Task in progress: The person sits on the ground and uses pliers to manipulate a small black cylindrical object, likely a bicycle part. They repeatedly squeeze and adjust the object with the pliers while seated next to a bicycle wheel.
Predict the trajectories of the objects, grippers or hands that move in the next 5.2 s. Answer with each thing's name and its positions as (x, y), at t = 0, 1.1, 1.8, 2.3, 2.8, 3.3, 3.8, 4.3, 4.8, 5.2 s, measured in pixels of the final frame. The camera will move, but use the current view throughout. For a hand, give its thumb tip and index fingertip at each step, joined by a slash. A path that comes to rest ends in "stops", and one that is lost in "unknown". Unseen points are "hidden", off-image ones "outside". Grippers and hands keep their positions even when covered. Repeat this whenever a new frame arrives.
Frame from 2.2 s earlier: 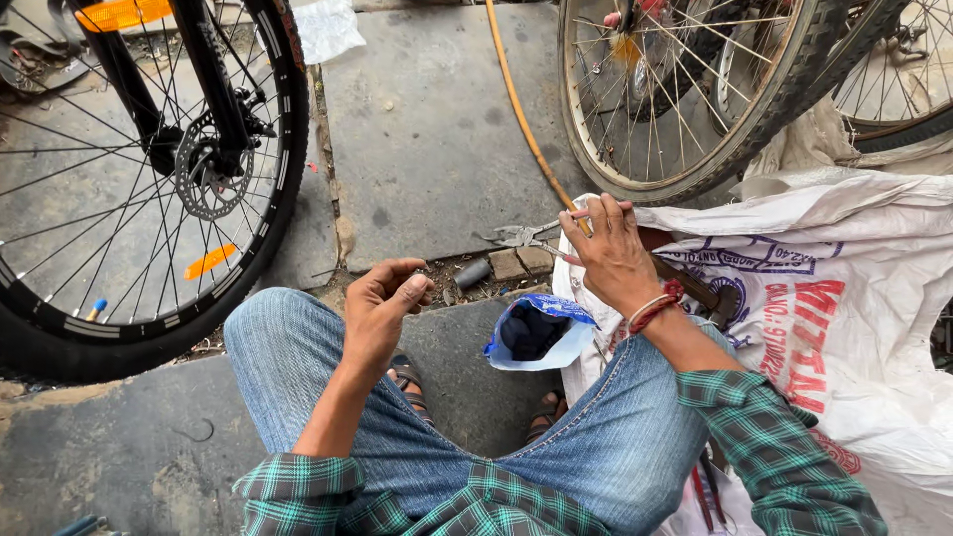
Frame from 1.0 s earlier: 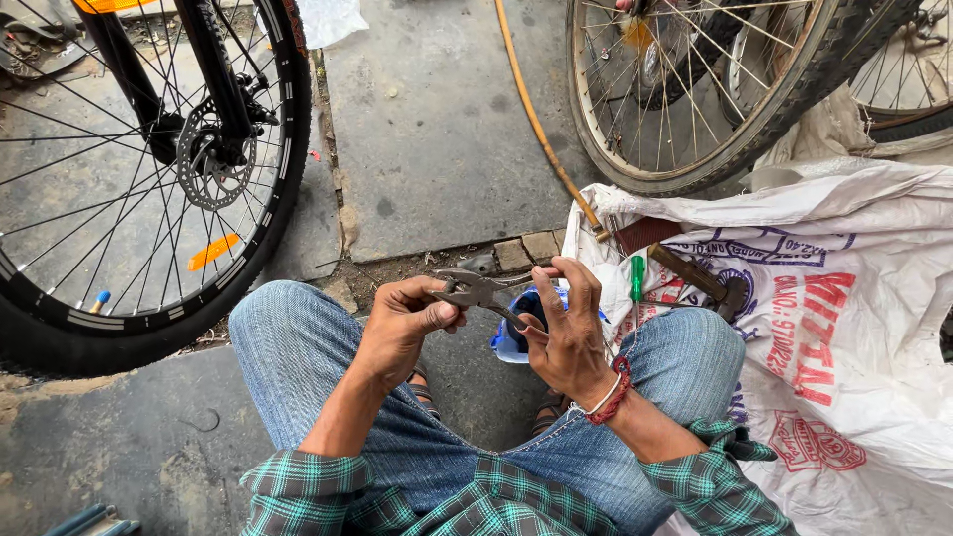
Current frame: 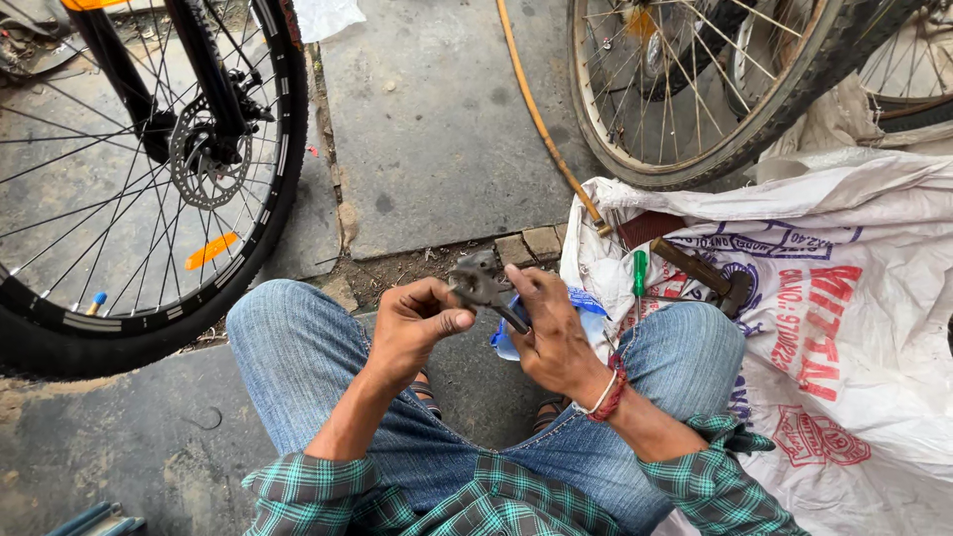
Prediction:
small black cylindrical valve stem: (460, 302) (442, 305) (441, 308) (424, 281) (433, 274) (443, 295) (452, 300) (446, 295) (439, 290) (436, 282)
left hand: (467, 317)/(462, 309) (465, 321)/(463, 305) (465, 316)/(463, 303) (430, 285)/(430, 282) (434, 290)/(440, 284) (448, 303)/(463, 287) (454, 312)/(468, 303) (451, 308)/(456, 309) (447, 298)/(445, 308) (439, 288)/(433, 284)
right hand: (519, 328)/(510, 267) (534, 300)/(523, 268) (549, 309)/(531, 276) (507, 348)/(493, 311) (507, 325)/(504, 273) (537, 296)/(531, 253) (550, 302)/(534, 265) (538, 312)/(526, 281) (523, 337)/(513, 296) (515, 356)/(490, 326)

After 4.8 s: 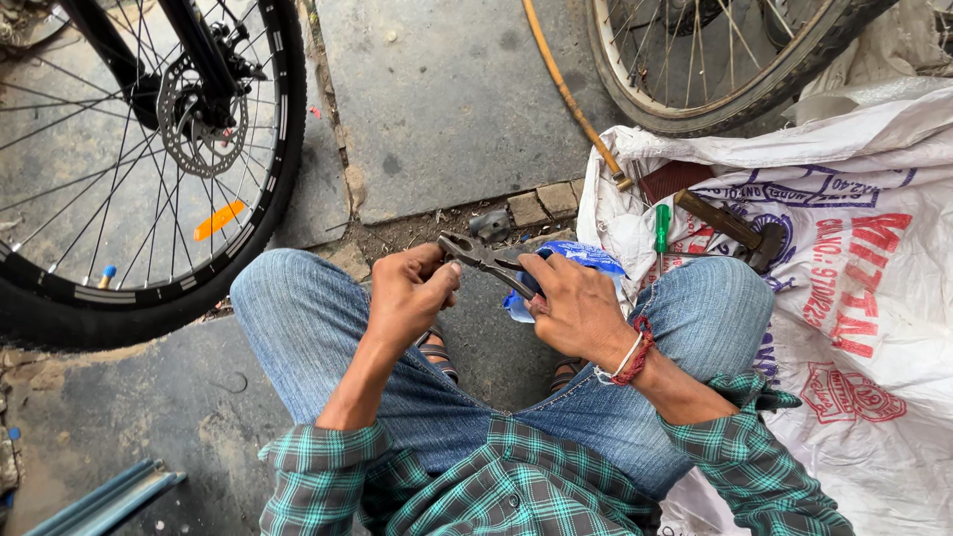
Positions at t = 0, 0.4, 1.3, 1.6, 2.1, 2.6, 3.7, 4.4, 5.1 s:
metal pliers with pink handles: (491, 264) (488, 260) (499, 247) (497, 251) (495, 259) (493, 259) (509, 246) (494, 264) (487, 287)
small black cylindrical valve stem: (447, 256) (443, 247) (448, 254) (451, 258) (450, 259) (448, 253) (440, 237) (443, 269) (432, 296)
left hand: (454, 264)/(454, 275) (446, 254)/(441, 250) (459, 267)/(460, 263) (462, 272)/(468, 258) (469, 273)/(471, 264) (463, 261)/(465, 254) (440, 249)/(450, 239) (445, 267)/(445, 258) (440, 257)/(454, 280)
right hand: (536, 302)/(524, 260) (529, 321)/(502, 292) (554, 270)/(521, 219) (551, 272)/(520, 220) (550, 275)/(532, 236) (546, 284)/(530, 243) (516, 305)/(497, 273) (536, 282)/(511, 228) (531, 289)/(503, 241)

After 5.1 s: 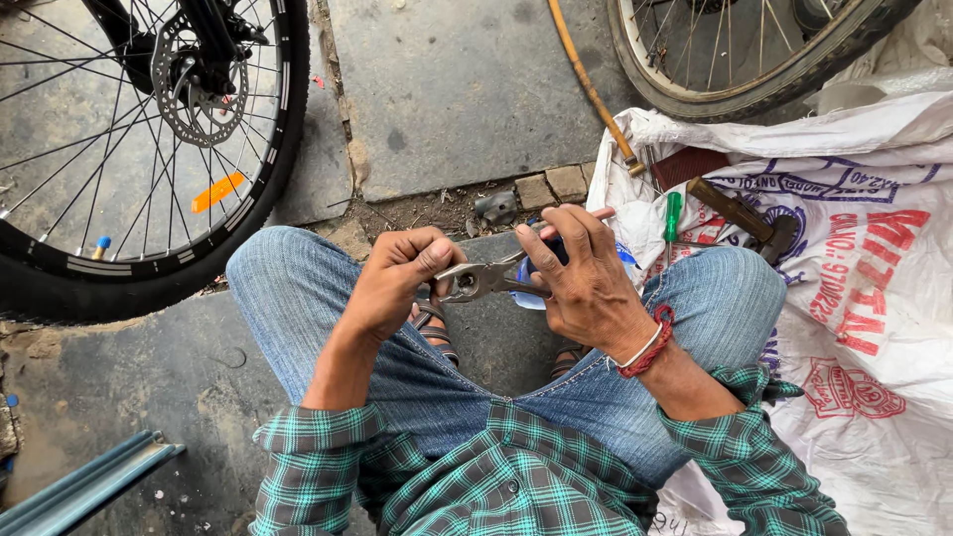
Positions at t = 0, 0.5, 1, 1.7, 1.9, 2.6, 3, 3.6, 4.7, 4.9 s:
metal pliers with pink handles: (496, 277) (498, 273) (492, 281) (560, 210) (575, 194) (894, 256) outside outside (669, 243) (559, 273)
small black cylindrical valve stem: (439, 284) (453, 254) (446, 265) hidden hidden hidden hidden hidden hidden hidden
valve stem with round black rubber base: hidden hidden hidden hidden hidden hidden hidden hidden (542, 239) (490, 205)
left hand: (449, 244)/(462, 268) (445, 232)/(461, 254) (491, 294)/(458, 264) (463, 249)/(437, 267) (434, 240)/(438, 255) (573, 283)/(569, 274) (667, 301)/(676, 295) (666, 261)/(673, 254) (517, 246)/(549, 235) (463, 225)/(485, 204)
right hand: (541, 280)/(516, 230) (523, 290)/(520, 260) (508, 322)/(511, 293) (556, 256)/(534, 221) (586, 246)/(569, 180) (876, 293)/(873, 251) outside outside/(949, 334) (629, 309)/(628, 242) (567, 357)/(543, 275)

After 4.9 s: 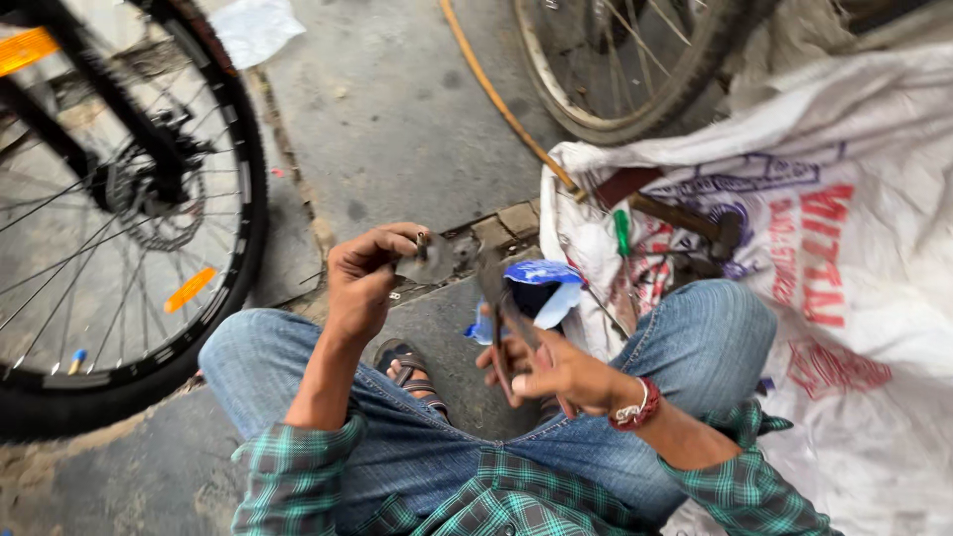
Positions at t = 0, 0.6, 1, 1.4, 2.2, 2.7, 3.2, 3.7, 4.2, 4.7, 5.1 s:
metal pliers with pink handles: (500, 305) (477, 332) (472, 321) (478, 300) (481, 298) (487, 315) (492, 339) (486, 355) (477, 336) stops
valve stem with round black rubber base: (424, 255) (425, 268) (436, 277) (447, 260) (458, 266) (446, 296) (442, 336) (448, 339) (434, 309) (400, 295) (405, 295)
left hand: (404, 277)/(417, 255) (406, 278)/(412, 266) (411, 283)/(424, 274) (421, 281)/(439, 253) (431, 248)/(459, 248) (424, 246)/(453, 261) (437, 284)/(452, 308) (438, 306)/(469, 311) (415, 309)/(420, 293) (403, 288)/(397, 277) (402, 281)/(390, 275)
right hand: (518, 382)/(489, 309) (510, 402)/(465, 347) (508, 395)/(469, 356) (497, 386)/(472, 326) (515, 350)/(503, 321) (532, 343)/(508, 309) (528, 343)/(506, 315) (525, 380)/(493, 360) (527, 404)/(480, 374) (516, 394)/(469, 345) (499, 380)/(471, 316)

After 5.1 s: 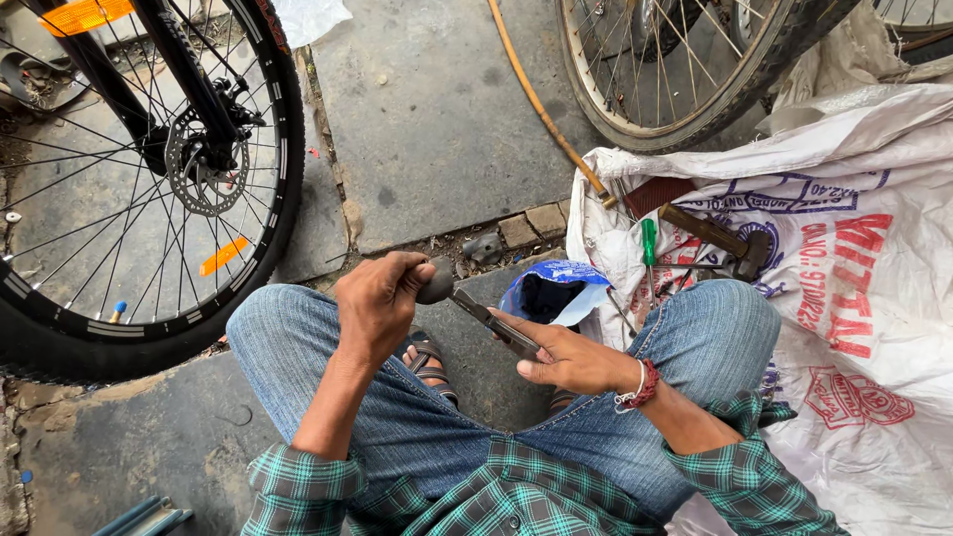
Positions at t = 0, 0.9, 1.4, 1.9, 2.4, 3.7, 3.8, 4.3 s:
metal pliers with pink handles: (493, 323) (487, 334) (486, 324) (482, 306) (501, 311) (488, 367) (482, 388) (482, 386)
valve stem with round black rubber base: (433, 280) (453, 299) (450, 282) (460, 264) (461, 292) (442, 360) (441, 383) (455, 376)
left hand: (432, 266)/(421, 259) (460, 289)/(448, 288) (456, 289)/(443, 286) (423, 252)/(452, 247) (439, 252)/(460, 249) (476, 318)/(503, 345) (439, 339)/(501, 391) (412, 278)/(488, 371)
right hand: (518, 372)/(494, 307) (507, 374)/(490, 341) (509, 368)/(500, 354) (519, 344)/(505, 322) (543, 319)/(528, 295) (534, 399)/(508, 377) (530, 413)/(507, 397) (518, 433)/(501, 415)

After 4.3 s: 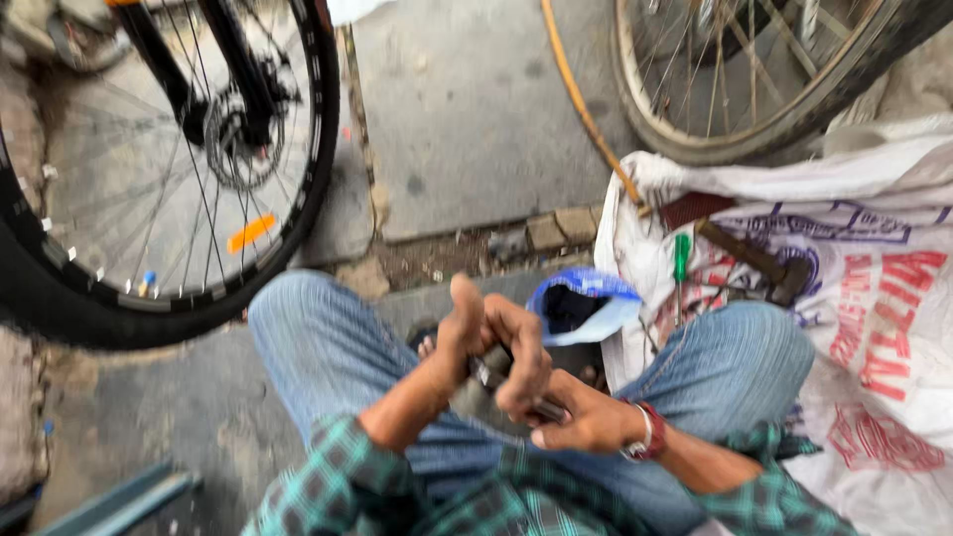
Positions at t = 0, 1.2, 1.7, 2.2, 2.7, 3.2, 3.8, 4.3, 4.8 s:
metal pliers with pink handles: (506, 390) (505, 336) (717, 204) (549, 265) (540, 255) (538, 274) (535, 281) (541, 291) (537, 305)
valve stem with round black rubber base: (482, 380) (474, 317) (471, 303) (467, 289) (464, 276) (461, 268) (488, 287) (492, 299) (505, 292)
left hand: (451, 278)/(519, 380) (472, 343)/(452, 315) (471, 338)/(466, 362) (444, 264)/(445, 263) (470, 288)/(468, 257) (464, 279)/(459, 254) (491, 303)/(498, 281) (504, 318)/(505, 305) (506, 304)/(501, 285)
right hand: (540, 443)/(523, 422) (565, 363)/(547, 330) (662, 262)/(674, 233) (579, 317)/(572, 267) (594, 299)/(571, 236) (594, 316)/(568, 252) (561, 302)/(556, 248) (584, 299)/(562, 258) (537, 349)/(537, 330)

